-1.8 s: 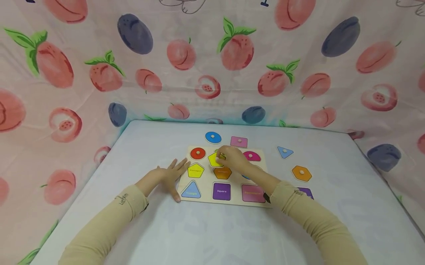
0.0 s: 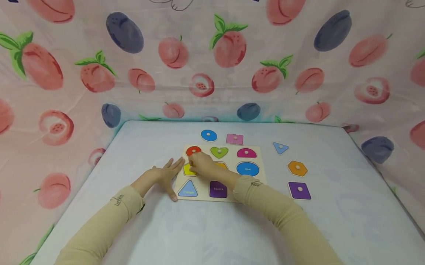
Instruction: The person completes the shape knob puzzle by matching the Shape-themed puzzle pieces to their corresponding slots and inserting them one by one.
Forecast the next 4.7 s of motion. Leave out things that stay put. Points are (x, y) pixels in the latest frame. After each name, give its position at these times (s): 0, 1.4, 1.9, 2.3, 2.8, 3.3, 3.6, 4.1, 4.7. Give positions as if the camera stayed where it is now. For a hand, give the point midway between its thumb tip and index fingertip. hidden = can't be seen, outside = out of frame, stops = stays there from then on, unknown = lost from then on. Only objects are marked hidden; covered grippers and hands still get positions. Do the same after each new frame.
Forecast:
right hand: (191, 168) (190, 168) (206, 164) (229, 167) (265, 161) (283, 163) (291, 164) (297, 165) (297, 169)

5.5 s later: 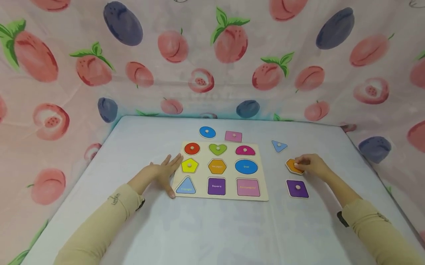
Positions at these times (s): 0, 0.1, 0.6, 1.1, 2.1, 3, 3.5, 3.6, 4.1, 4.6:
orange hexagon puzzle piece: (295, 166) (295, 166) (282, 160) (257, 162) (226, 163) (217, 166) stops
right hand: (294, 165) (294, 164) (283, 158) (256, 159) (227, 163) (216, 165) (216, 166) (216, 166) (216, 166) (213, 164)

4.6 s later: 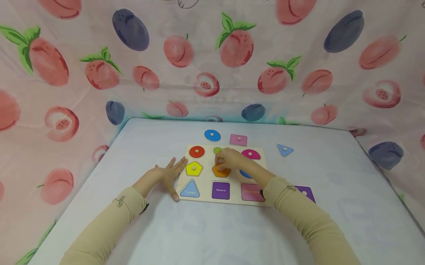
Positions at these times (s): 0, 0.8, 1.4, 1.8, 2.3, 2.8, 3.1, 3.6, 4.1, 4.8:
blue oval puzzle piece: (212, 135) (212, 135) (210, 135) (211, 135) (211, 136) (210, 135) (210, 132) (211, 135) (216, 137) (229, 145)
right hand: (218, 167) (208, 144) (208, 136) (214, 135) (213, 134) (213, 133) (212, 131) (214, 134) (220, 137) (234, 145)

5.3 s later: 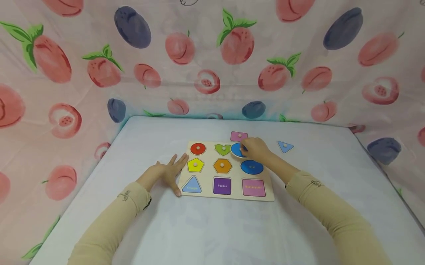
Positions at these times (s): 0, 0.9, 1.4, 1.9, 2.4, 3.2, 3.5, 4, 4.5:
blue oval puzzle piece: (240, 150) (250, 164) (250, 166) stops
right hand: (243, 150) (251, 164) (252, 166) stops

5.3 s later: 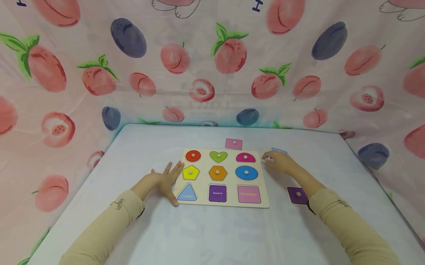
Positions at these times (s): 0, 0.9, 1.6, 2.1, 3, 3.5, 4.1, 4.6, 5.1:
light blue triangle puzzle piece: (279, 151) (279, 153) (278, 154) (278, 154) (275, 154) (272, 152) (270, 154) (262, 155) (250, 160)
right hand: (265, 161) (278, 149) (279, 152) (280, 152) (277, 150) (273, 151) (272, 153) (264, 154) (250, 160)

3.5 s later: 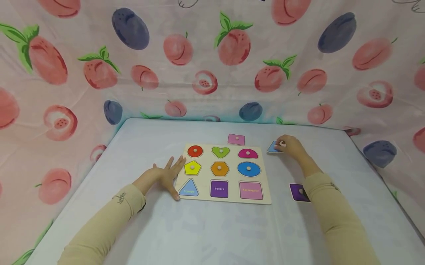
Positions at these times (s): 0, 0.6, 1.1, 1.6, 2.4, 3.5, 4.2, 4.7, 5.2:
light blue triangle puzzle piece: (275, 148) (273, 150) (265, 151) (253, 155) (224, 168) (198, 183) (191, 188) stops
right hand: (277, 147) (276, 148) (267, 150) (253, 155) (224, 168) (200, 182) (192, 187) stops

